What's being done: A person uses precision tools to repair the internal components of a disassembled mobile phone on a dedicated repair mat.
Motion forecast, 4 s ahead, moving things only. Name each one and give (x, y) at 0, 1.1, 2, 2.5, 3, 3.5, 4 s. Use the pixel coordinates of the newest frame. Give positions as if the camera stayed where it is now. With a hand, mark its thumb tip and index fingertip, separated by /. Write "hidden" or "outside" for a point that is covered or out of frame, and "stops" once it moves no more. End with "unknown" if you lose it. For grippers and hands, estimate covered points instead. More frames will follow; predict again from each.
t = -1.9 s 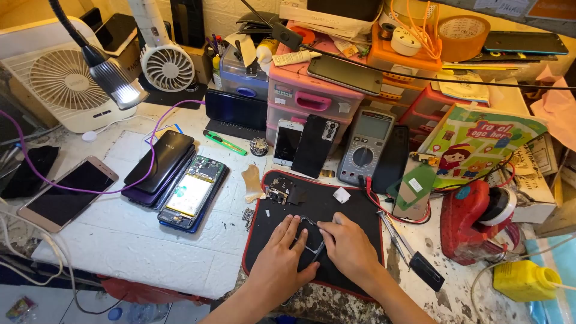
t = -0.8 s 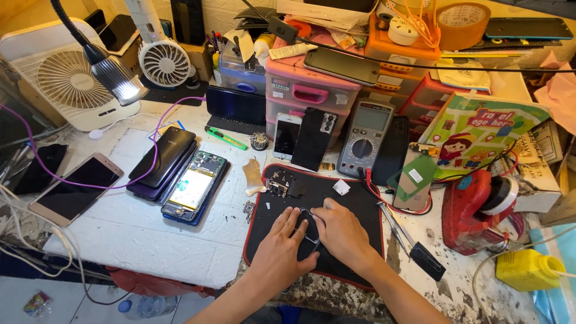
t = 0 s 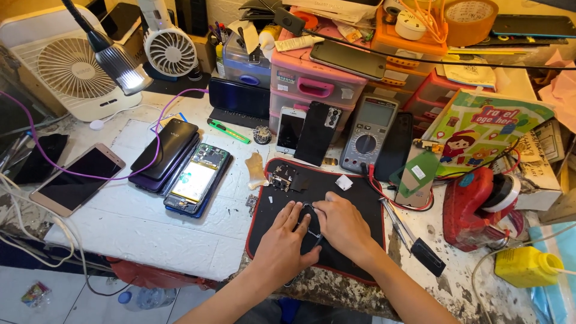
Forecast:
blue precision screwdriver tool: hidden hidden (315, 204) (303, 193) (306, 204) (305, 203) (324, 199)
right hand: (319, 209)/(314, 207) (313, 206)/(306, 203) (307, 205)/(304, 201) (309, 206)/(311, 202) (314, 207)/(310, 203) (316, 203)/(315, 206) (323, 203)/(325, 208)

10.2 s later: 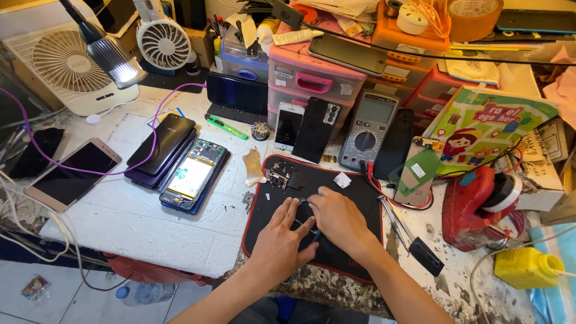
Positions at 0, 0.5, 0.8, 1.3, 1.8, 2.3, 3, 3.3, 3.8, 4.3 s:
dark hollow phone mid-frame: (312, 231) (311, 232) (335, 241) (390, 269) (315, 234) stops
left hand: (317, 245)/(313, 219) (317, 246)/(313, 219) (339, 263)/(339, 233) (392, 292)/(398, 268) (322, 250)/(318, 222) stops
right hand: (312, 204)/(314, 212) (313, 205)/(312, 206) (343, 223)/(343, 230) (401, 253)/(400, 246) (319, 208)/(318, 213) (310, 203)/(312, 209) (312, 204)/(318, 214) (311, 199)/(309, 202) (311, 203)/(313, 206) (312, 199)/(305, 194)

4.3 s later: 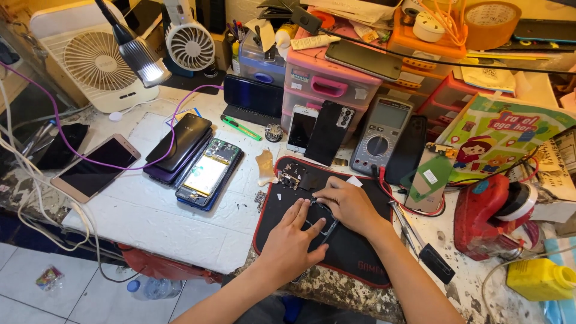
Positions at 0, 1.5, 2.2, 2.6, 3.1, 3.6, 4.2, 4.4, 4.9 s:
right hand: (321, 199)/(314, 195) (326, 208)/(327, 194) (329, 211)/(324, 205) (330, 212)/(325, 209) (328, 209)/(324, 207) (328, 210)/(324, 207) (329, 210)/(325, 208) (329, 209)/(323, 206) (326, 205)/(323, 202)

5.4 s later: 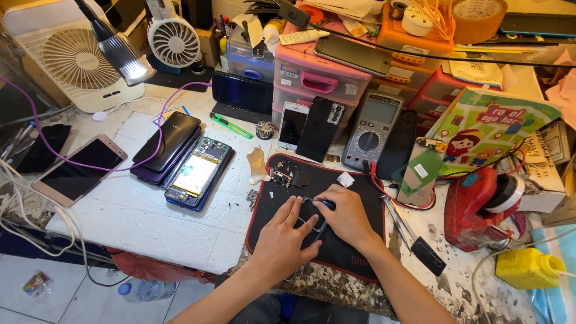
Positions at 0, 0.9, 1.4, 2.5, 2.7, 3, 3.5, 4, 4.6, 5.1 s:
dark hollow phone mid-frame: (315, 229) (315, 229) (315, 230) (316, 229) (315, 229) (315, 229) (312, 228) (311, 229) (303, 239) (303, 241)
left hand: (321, 243)/(317, 216) (320, 243)/(318, 216) (320, 243)/(317, 216) (321, 243)/(317, 216) (321, 243)/(316, 216) (320, 243)/(316, 216) (321, 245)/(306, 215) (309, 223)/(307, 204) (303, 206)/(302, 201) (314, 199)/(306, 201)
right hand: (314, 201)/(312, 201) (338, 196)/(348, 196) (319, 213)/(314, 204) (322, 212)/(318, 204) (318, 214)/(316, 206) (317, 207)/(322, 205) (322, 211)/(324, 209) stops

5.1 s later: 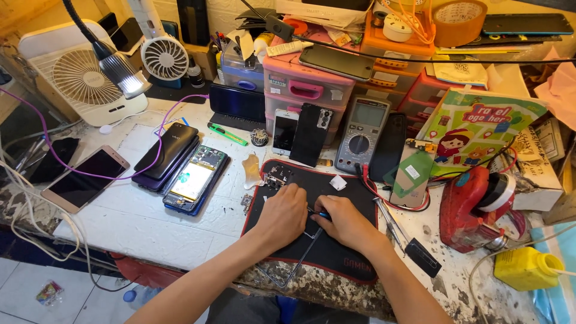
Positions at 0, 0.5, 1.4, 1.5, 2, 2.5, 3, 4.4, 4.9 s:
dark hollow phone mid-frame: (297, 245) (294, 242) (301, 243) (304, 243) (309, 247) stops
blue precision screwdriver tool: (320, 214) (314, 214) (272, 213) (274, 209) (285, 201) (288, 205) (291, 204) (287, 204) (286, 203)
left hand: (306, 203)/(299, 205) (293, 195)/(305, 194) (290, 213)/(293, 206) (292, 211)/(294, 210) (300, 202)/(286, 213) (299, 210)/(286, 217) (300, 208)/(289, 216) stops
right hand: (315, 217)/(317, 213) (329, 188)/(323, 190) (307, 207)/(302, 203) (306, 207)/(301, 203) (297, 231)/(300, 204) (290, 240)/(299, 206) stops

